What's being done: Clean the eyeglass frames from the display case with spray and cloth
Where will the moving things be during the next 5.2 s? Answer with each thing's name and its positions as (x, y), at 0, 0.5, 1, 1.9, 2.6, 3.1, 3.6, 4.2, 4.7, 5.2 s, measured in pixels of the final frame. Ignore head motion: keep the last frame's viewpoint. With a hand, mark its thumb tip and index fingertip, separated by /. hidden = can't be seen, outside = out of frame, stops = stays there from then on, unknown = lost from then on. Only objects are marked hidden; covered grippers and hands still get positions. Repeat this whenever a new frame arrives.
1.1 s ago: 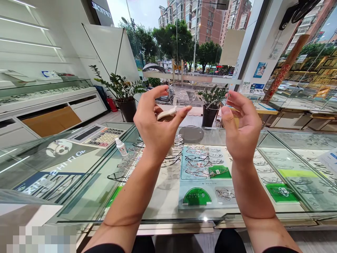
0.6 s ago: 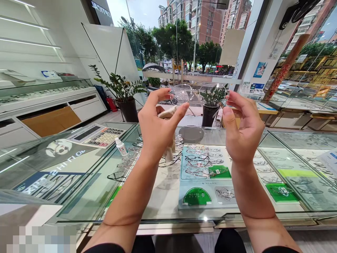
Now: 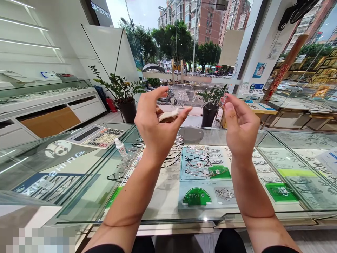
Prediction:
thin silver-rimmed eyeglasses: (198, 98) (202, 100) (203, 101) (199, 102) (207, 112) (210, 112) (194, 139) (190, 143) hidden hidden
beige cleaning cloth: (168, 116) (171, 117) (172, 118) (172, 124) (183, 157) (171, 189) (139, 203) (146, 185) (176, 160) (177, 170)
black-rimmed eyeglasses: (171, 160) (171, 160) (171, 160) (171, 160) (171, 160) (171, 160) (171, 160) (171, 163) (184, 140) (190, 144)
left hand: (188, 112)/(166, 90) (194, 110)/(175, 92) (194, 115)/(176, 95) (196, 110)/(168, 90) (200, 103)/(202, 118) (197, 140)/(196, 142) (166, 170)/(162, 173) (168, 164)/(168, 165) (185, 138)/(183, 140) (190, 145)/(187, 147)
right hand: (228, 106)/(224, 96) (232, 101)/(224, 104) (233, 102)/(223, 105) (227, 103)/(218, 105) (206, 119)/(208, 116) (210, 118)/(211, 118) (200, 140)/(200, 142) (197, 142)/(199, 142) (195, 140)/(198, 147) (189, 146)/(191, 150)

